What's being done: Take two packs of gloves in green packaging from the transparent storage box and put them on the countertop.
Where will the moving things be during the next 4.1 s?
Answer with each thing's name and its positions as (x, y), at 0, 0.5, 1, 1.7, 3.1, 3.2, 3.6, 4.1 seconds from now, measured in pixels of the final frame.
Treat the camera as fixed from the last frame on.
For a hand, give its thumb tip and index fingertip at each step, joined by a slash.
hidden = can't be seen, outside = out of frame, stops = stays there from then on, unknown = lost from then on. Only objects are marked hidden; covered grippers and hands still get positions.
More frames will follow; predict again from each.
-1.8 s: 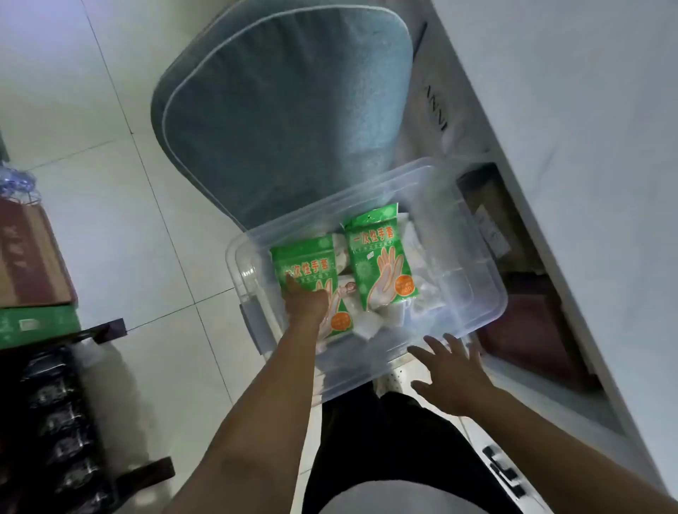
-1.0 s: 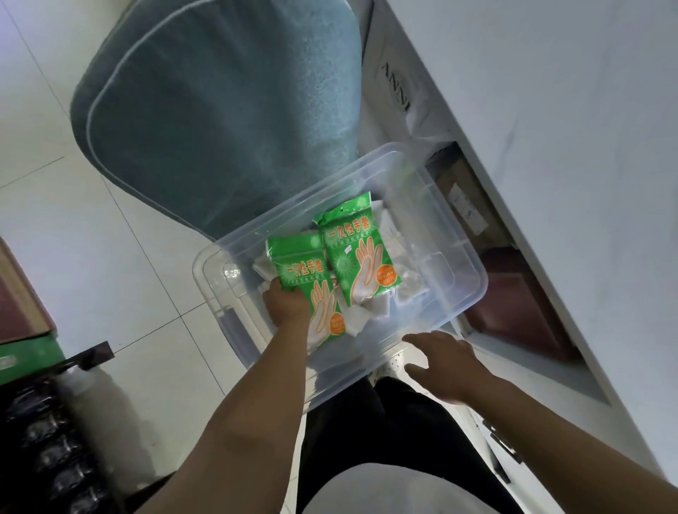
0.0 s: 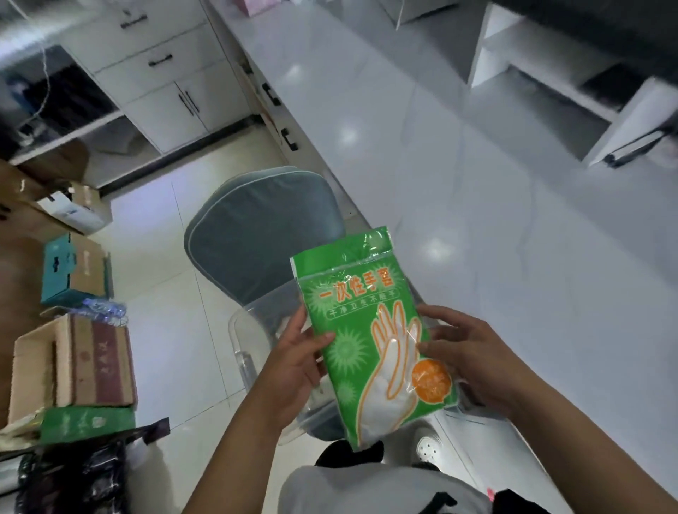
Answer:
green pack of disposable gloves: (373, 337) (481, 300) (542, 278) (568, 280) (568, 280) (568, 280) (568, 280) hidden
green pack of disposable gloves: (345, 311) (345, 311) (345, 311) (345, 311) (334, 273) (366, 260) (518, 277) (565, 268)
left hand: (339, 341)/(332, 296) (458, 310)/(441, 268) (478, 311)/(494, 279) (320, 341)/(314, 338) (305, 276)/(310, 254) (332, 261)/(337, 238) (472, 268)/(478, 236) (514, 267)/(534, 239)
right hand: (421, 354)/(412, 316) (511, 336)/(525, 295) (514, 347)/(538, 313) (368, 395)/(374, 371) (371, 285)/(384, 248) (415, 279)/(422, 248) (554, 314)/(564, 284) (590, 309)/(599, 277)

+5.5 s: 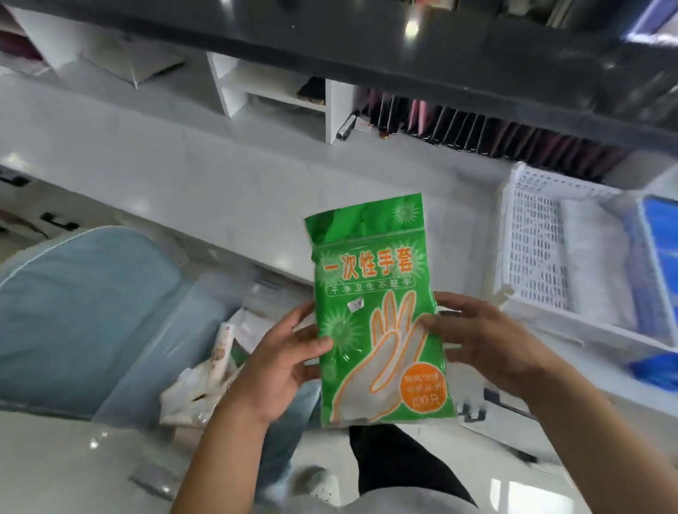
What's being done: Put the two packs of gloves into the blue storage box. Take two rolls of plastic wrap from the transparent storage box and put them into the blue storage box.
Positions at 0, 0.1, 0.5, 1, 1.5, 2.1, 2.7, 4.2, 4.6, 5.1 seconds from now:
green pack of disposable gloves: (379, 313) (408, 330) (633, 420) outside outside outside outside outside outside hidden
left hand: (337, 347)/(336, 302) (355, 363)/(356, 314) (591, 454)/(564, 373) outside outside/(677, 255) (664, 283)/(655, 254) (663, 282)/(642, 246) outside (667, 454)/(596, 392) outside
right hand: (423, 325)/(408, 308) (451, 347)/(432, 326) outside outside outside outside outside outside outside outside/(413, 498)

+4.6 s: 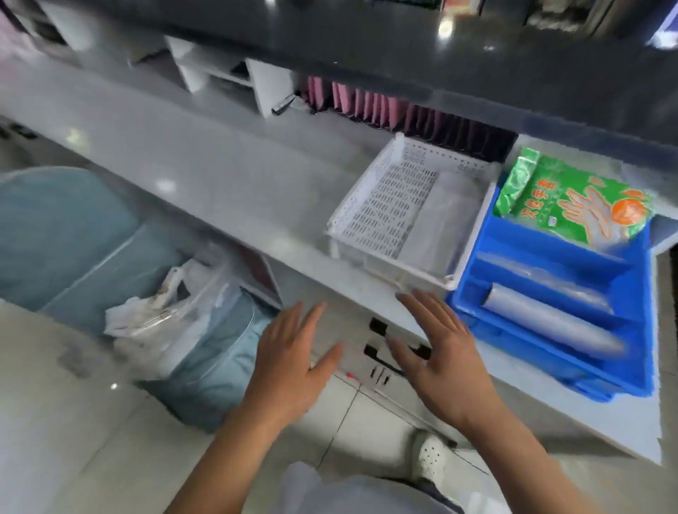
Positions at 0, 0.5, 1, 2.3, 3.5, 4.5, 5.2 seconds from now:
labelled roll of plastic wrap: hidden (159, 315) (159, 315) (161, 312) (190, 282) (184, 284) (97, 315)
labelled roll of plastic wrap: hidden (163, 288) (163, 288) (163, 288) (164, 287) (107, 297) (58, 328)
left hand: (347, 336)/(328, 295) (127, 421)/(114, 401) (43, 342)/(31, 341) (149, 324)/(148, 323) (150, 302)/(147, 301) (111, 290)/(100, 281) (27, 334)/(28, 312)
right hand: (396, 335)/(406, 292) (161, 379)/(167, 347) (96, 291)/(105, 281) (169, 304)/(183, 300) (179, 284)/(197, 273) (170, 287)/(186, 276) (81, 321)/(99, 294)

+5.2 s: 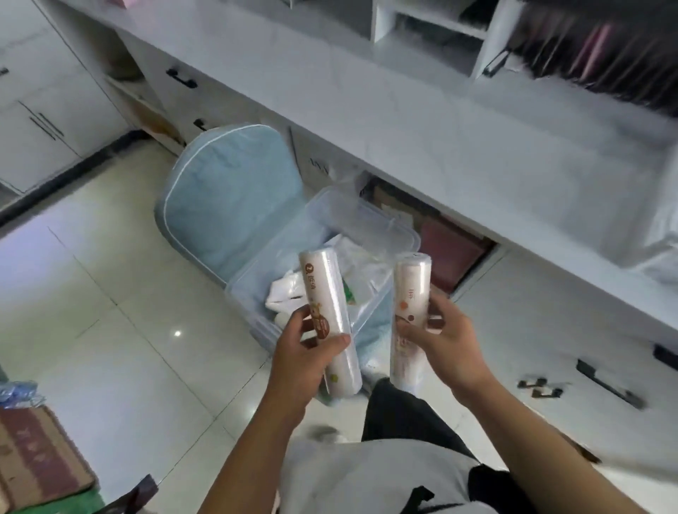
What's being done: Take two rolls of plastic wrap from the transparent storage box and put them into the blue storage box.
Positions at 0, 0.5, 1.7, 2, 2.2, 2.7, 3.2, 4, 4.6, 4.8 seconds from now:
labelled roll of plastic wrap: (410, 321) outside outside outside outside outside outside stops
labelled roll of plastic wrap: (329, 322) (547, 390) outside outside outside outside outside outside outside outside
left hand: (349, 338)/(329, 307) (588, 441)/(567, 385) outside outside outside outside outside outside outside outside
right hand: (401, 329)/(412, 297) outside outside outside outside outside outside outside outside outside

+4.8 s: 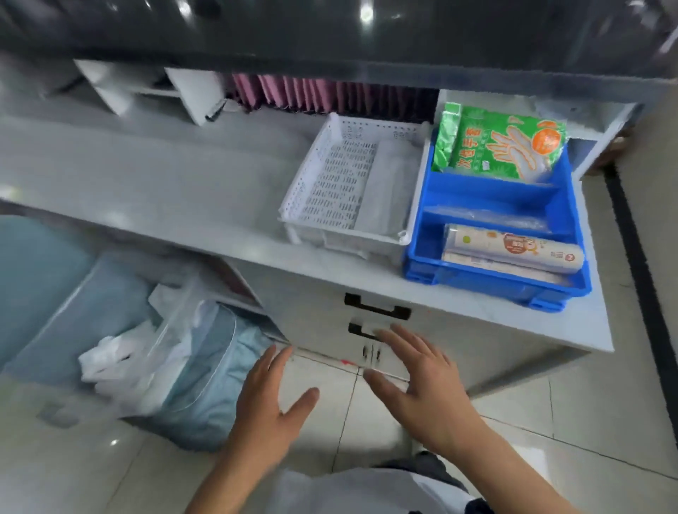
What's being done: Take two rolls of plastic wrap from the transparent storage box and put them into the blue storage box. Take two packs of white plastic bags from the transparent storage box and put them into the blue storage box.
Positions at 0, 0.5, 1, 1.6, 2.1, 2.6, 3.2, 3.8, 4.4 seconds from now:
bundle of white plastic bags: hidden (121, 346) (121, 346) (121, 346) (121, 346) (121, 344) (134, 352) (75, 360) (81, 378)
left hand: (320, 388)/(300, 343) (85, 512)/(56, 484) (15, 498)/outside (36, 381)/(21, 388) (42, 388)/(27, 397) (49, 407)/(29, 406) (45, 381)/(20, 377) (60, 356)/(60, 353) (68, 377)/(65, 375)
right hand: (371, 365)/(377, 322) (134, 476)/(147, 421) (31, 410)/(45, 378) (119, 352)/(134, 345) (130, 351)/(145, 349) (126, 344)/(137, 323) (136, 341)/(139, 338) (113, 334)/(124, 329) (172, 307)/(180, 299)

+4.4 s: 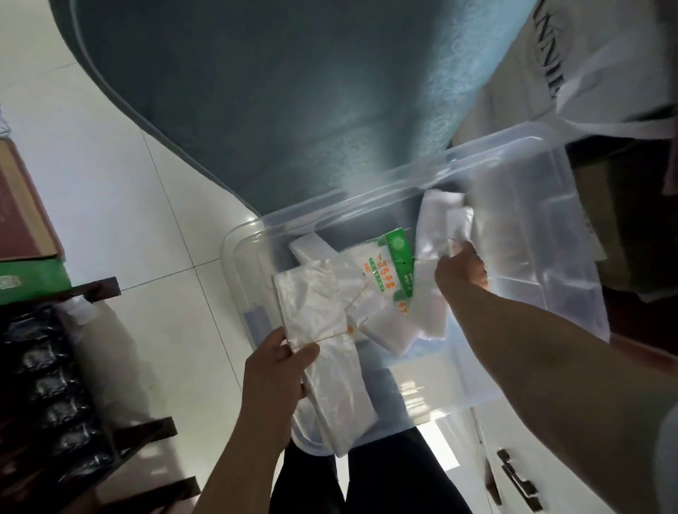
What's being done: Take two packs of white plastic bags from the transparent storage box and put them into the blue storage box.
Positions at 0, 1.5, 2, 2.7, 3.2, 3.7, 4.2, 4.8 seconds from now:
bundle of white plastic bags: (324, 348) outside hidden hidden hidden hidden outside outside
bundle of white plastic bags: (462, 242) outside hidden hidden hidden hidden outside outside
left hand: (317, 349)/(311, 329) outside unknown
right hand: (448, 257)/(462, 247) outside unknown

